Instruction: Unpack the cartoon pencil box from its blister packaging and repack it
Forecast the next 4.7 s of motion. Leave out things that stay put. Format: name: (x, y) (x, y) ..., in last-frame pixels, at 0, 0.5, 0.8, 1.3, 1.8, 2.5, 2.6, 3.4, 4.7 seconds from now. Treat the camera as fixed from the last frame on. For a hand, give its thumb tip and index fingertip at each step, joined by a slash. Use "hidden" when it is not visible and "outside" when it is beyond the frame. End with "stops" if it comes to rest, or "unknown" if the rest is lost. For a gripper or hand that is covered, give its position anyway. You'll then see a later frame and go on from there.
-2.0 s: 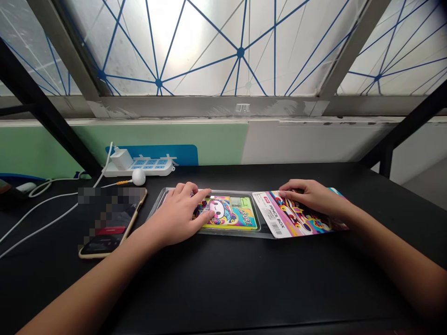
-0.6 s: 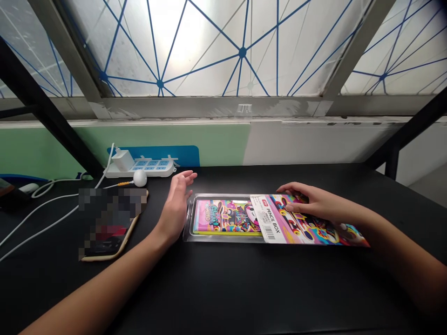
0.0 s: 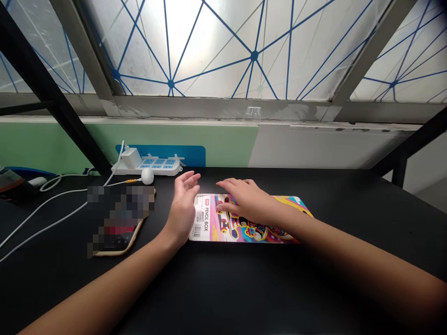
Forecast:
cartoon pencil box: hidden hidden hidden hidden (233, 204) (243, 208) (247, 211) (245, 208) hidden
printed cardboard backing card: (250, 219) (256, 220) (254, 220) (248, 208) (236, 214) (245, 229) (249, 231) (245, 187) (243, 204)
clear plastic blister tray: hidden hidden hidden hidden (235, 204) (244, 211) (248, 213) (244, 206) hidden
left hand: (194, 184)/(195, 173) (205, 191)/(192, 174) (202, 190)/(196, 180) (197, 177)/(199, 183) (175, 171)/(196, 194) (224, 223)/(222, 192) (223, 225)/(222, 195) (218, 219)/(232, 190) (225, 225)/(227, 213)
right hand: (216, 206)/(214, 187) (275, 202)/(271, 197) (269, 204)/(272, 204) (275, 199)/(281, 191) (271, 210)/(277, 212) (266, 233)/(257, 202) (272, 231)/(262, 195) (275, 211)/(275, 186) (258, 226)/(249, 201)

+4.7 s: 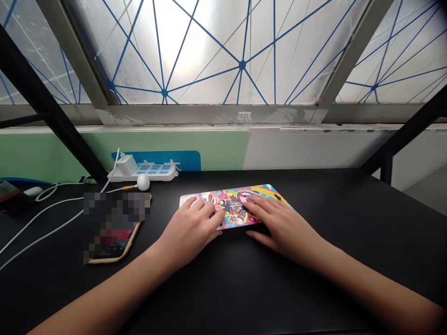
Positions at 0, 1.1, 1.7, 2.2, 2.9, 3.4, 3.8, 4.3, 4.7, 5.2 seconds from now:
cartoon pencil box: hidden (214, 209) (220, 203) (216, 193) (227, 196) (227, 196) (222, 198) (223, 198) (223, 195) (236, 229)
printed cardboard backing card: (236, 207) (277, 204) (294, 201) (310, 208) (243, 233) (241, 236) (233, 239) stops
clear plastic blister tray: hidden (214, 210) (219, 200) (216, 194) (224, 194) stops
left hand: (218, 228)/(221, 216) (223, 225)/(221, 194) (223, 222)/(212, 193) (207, 202)/(204, 185) (212, 205)/(213, 190) (213, 206)/(213, 191) (208, 200)/(211, 188) (192, 187)/(197, 181) (197, 190)/(196, 177) (194, 232)/(206, 223)
right hand: (251, 228)/(241, 204) (233, 233)/(228, 201) (269, 214)/(251, 199) (293, 217)/(267, 197) (212, 255)/(196, 239) (212, 258)/(199, 250) (231, 202)/(230, 200) (235, 199)/(238, 188) (235, 200)/(241, 184) (277, 233)/(266, 220)

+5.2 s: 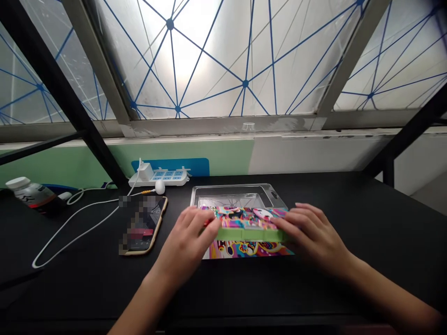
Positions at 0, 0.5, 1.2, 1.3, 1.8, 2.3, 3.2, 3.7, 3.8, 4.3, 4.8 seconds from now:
cartoon pencil box: (246, 226) (244, 238) (253, 239) (253, 240) (253, 241) (254, 234) (242, 237) (244, 237) (243, 238) (247, 241) (246, 236)
left hand: (212, 227)/(222, 220) (213, 265)/(202, 223) (210, 263)/(204, 222) (213, 264)/(209, 223) (212, 263)/(205, 224) (208, 256)/(204, 232) (207, 252)/(203, 220) (199, 250)/(208, 231) (191, 248)/(203, 231) (204, 251)/(204, 227) (197, 253)/(197, 223)
right hand: (282, 229)/(271, 218) (277, 259)/(270, 227) (283, 209)/(283, 201) (284, 211)/(285, 202) (294, 266)/(297, 207) (291, 238)/(284, 225) (234, 227)/(238, 223) (245, 233)/(244, 224) (257, 256)/(252, 245) (297, 266)/(285, 220) (290, 246)/(286, 222)

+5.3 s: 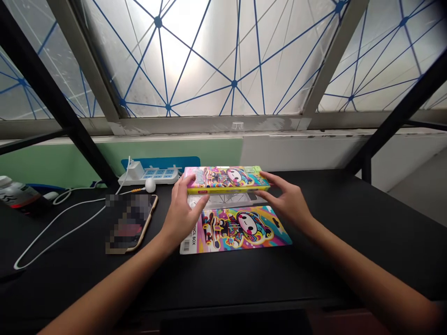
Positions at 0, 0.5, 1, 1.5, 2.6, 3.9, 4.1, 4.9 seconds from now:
cartoon pencil box: (226, 180) (220, 192) (224, 194) (224, 190) (215, 201) (213, 203) (212, 202) (221, 205)
printed cardboard backing card: (235, 229) (235, 229) (235, 229) (236, 230) (283, 208) (290, 210) (289, 210) (283, 207)
clear plastic blister tray: (227, 198) (227, 198) (227, 198) (227, 198) (215, 201) (215, 204) (214, 202) (222, 205)
left hand: (204, 198)/(195, 177) (199, 202)/(196, 187) (205, 209)/(200, 191) (215, 196)/(212, 179) (210, 198)/(208, 197) (223, 213)/(212, 195) (224, 214)/(214, 195) (181, 175)/(190, 175)
right hand: (257, 194)/(259, 175) (248, 195)/(245, 185) (243, 203)/(243, 187) (224, 249)/(217, 218) (267, 192)/(272, 198) (259, 191)/(266, 197) (258, 191)/(265, 198) (265, 201)/(263, 189)

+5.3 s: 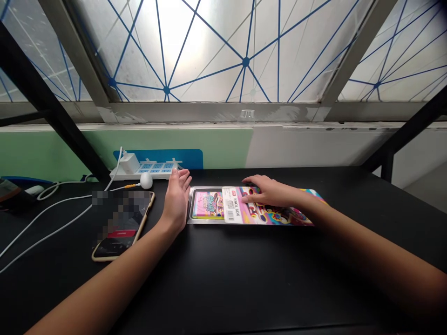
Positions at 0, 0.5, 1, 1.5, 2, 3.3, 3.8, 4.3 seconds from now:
cartoon pencil box: (212, 205) hidden hidden hidden (231, 190) (235, 194) (238, 189) (234, 192)
printed cardboard backing card: (276, 207) (237, 201) (239, 205) (241, 201) (233, 198) (239, 211) (240, 173) (238, 173)
clear plastic blister tray: (211, 207) hidden hidden hidden (232, 189) (238, 196) (240, 189) (238, 189)
left hand: (173, 169)/(188, 170) (187, 179)/(187, 173) (190, 187)/(182, 178) (190, 180)/(194, 179) (182, 171)/(192, 178) (211, 207)/(213, 180) (219, 200)/(214, 170) unknown
right hand: (242, 200)/(241, 184) (210, 194)/(215, 179) (267, 186)/(266, 189) (271, 191)/(274, 183) (273, 194)/(286, 194) (263, 210)/(258, 180) (266, 209)/(267, 176) (266, 201)/(272, 171)

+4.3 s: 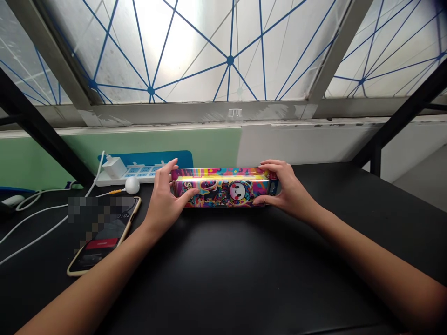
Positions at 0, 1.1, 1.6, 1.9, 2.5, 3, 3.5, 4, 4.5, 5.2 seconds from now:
cartoon pencil box: (221, 193) hidden hidden hidden hidden hidden hidden (207, 196) (202, 192) (201, 191)
printed cardboard backing card: (224, 173) (227, 191) (229, 191) (229, 191) (239, 193) (244, 192) (259, 191) (267, 190) (273, 189) (296, 190)
clear plastic blister tray: (224, 190) hidden hidden hidden hidden hidden (193, 187) (205, 196) (202, 194) (204, 192)
right hand: (253, 201)/(258, 170) (239, 222)/(228, 194) (240, 223)/(228, 194) (241, 222)/(230, 195) (246, 220)/(239, 198) (251, 215)/(241, 195) (236, 222)/(228, 190) (243, 212)/(231, 198) (247, 206)/(234, 192) (269, 192)/(245, 187)

